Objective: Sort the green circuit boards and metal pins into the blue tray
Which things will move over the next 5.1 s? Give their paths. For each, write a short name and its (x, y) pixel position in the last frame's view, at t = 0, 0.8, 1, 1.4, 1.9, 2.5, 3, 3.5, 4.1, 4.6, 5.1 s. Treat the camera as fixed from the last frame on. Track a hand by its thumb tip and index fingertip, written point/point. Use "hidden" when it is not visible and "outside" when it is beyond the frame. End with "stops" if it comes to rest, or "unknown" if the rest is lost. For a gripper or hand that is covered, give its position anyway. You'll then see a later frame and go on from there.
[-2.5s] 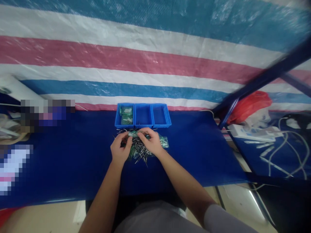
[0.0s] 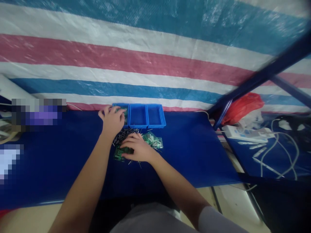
green circuit board: (120, 154) (121, 154) (121, 154) (122, 154) (123, 139) (129, 138) (130, 137) (131, 137) (128, 132) stops
left hand: (122, 115)/(126, 113) (110, 135)/(112, 132) (109, 135)/(112, 132) (110, 135)/(112, 132) (112, 136)/(115, 132) (125, 138)/(126, 137) (125, 138)/(125, 134) (127, 139)/(127, 136) (124, 136)/(122, 133) (119, 138)/(121, 132) (123, 136)/(120, 132)
right hand: (122, 156)/(121, 148) (124, 156)/(120, 154) (123, 157)/(120, 152) (122, 157)/(121, 154) (131, 137)/(128, 137) (132, 135)/(131, 132) (133, 134)/(131, 133) (133, 134)/(129, 133) (134, 132)/(135, 133) (135, 133)/(133, 130) (134, 132)/(136, 130)

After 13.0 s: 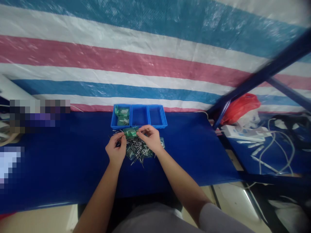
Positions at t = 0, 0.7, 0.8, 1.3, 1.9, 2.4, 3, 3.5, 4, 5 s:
green circuit board: (130, 133) (133, 136) (132, 136) (129, 130) (131, 134) (130, 133) (112, 118) (113, 117) stops
left hand: (124, 137)/(122, 133) (131, 139)/(131, 136) (129, 139)/(129, 135) (127, 138)/(126, 137) (127, 138)/(124, 133) (126, 138)/(125, 134) (109, 127)/(108, 124) (111, 123)/(109, 118) (121, 132)/(119, 132) (129, 154)/(126, 152)
right hand: (137, 133)/(139, 131) (134, 136)/(137, 131) (134, 135)/(136, 131) (136, 133)/(136, 130) (136, 133)/(136, 133) (134, 135)/(133, 132) (136, 133)/(133, 132) (136, 134)/(132, 133) (140, 131)/(137, 130) (138, 133)/(134, 131)

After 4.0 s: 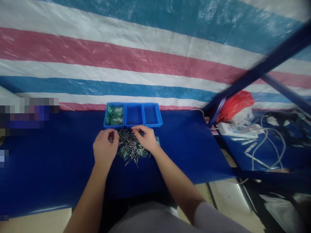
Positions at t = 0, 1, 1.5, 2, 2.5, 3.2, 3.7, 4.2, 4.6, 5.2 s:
green circuit board: (124, 153) (125, 151) (122, 146) (120, 132) (124, 130) (124, 134) (121, 132) (124, 133) (124, 135) (123, 133)
left hand: (115, 133)/(113, 132) (124, 154)/(121, 152) (120, 151)/(119, 153) (119, 137)/(117, 139) (124, 138)/(123, 136) (121, 137)/(119, 134) (118, 139)/(117, 134) (120, 138)/(116, 131) (119, 137)/(119, 135) (118, 139)/(118, 135)
right hand: (135, 130)/(131, 129) (133, 132)/(129, 131) (132, 133)/(129, 131) (129, 135)/(126, 129) stops

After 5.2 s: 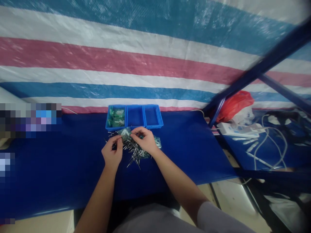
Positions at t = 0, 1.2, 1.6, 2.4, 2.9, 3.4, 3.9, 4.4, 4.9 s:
right hand: (131, 134)/(131, 132) (132, 134)/(132, 135) (130, 136)/(132, 133) (128, 138)/(130, 134) (129, 137)/(130, 133) (132, 134)/(132, 132) (129, 138)/(127, 134) (128, 140)/(129, 139) (130, 136)/(130, 136)

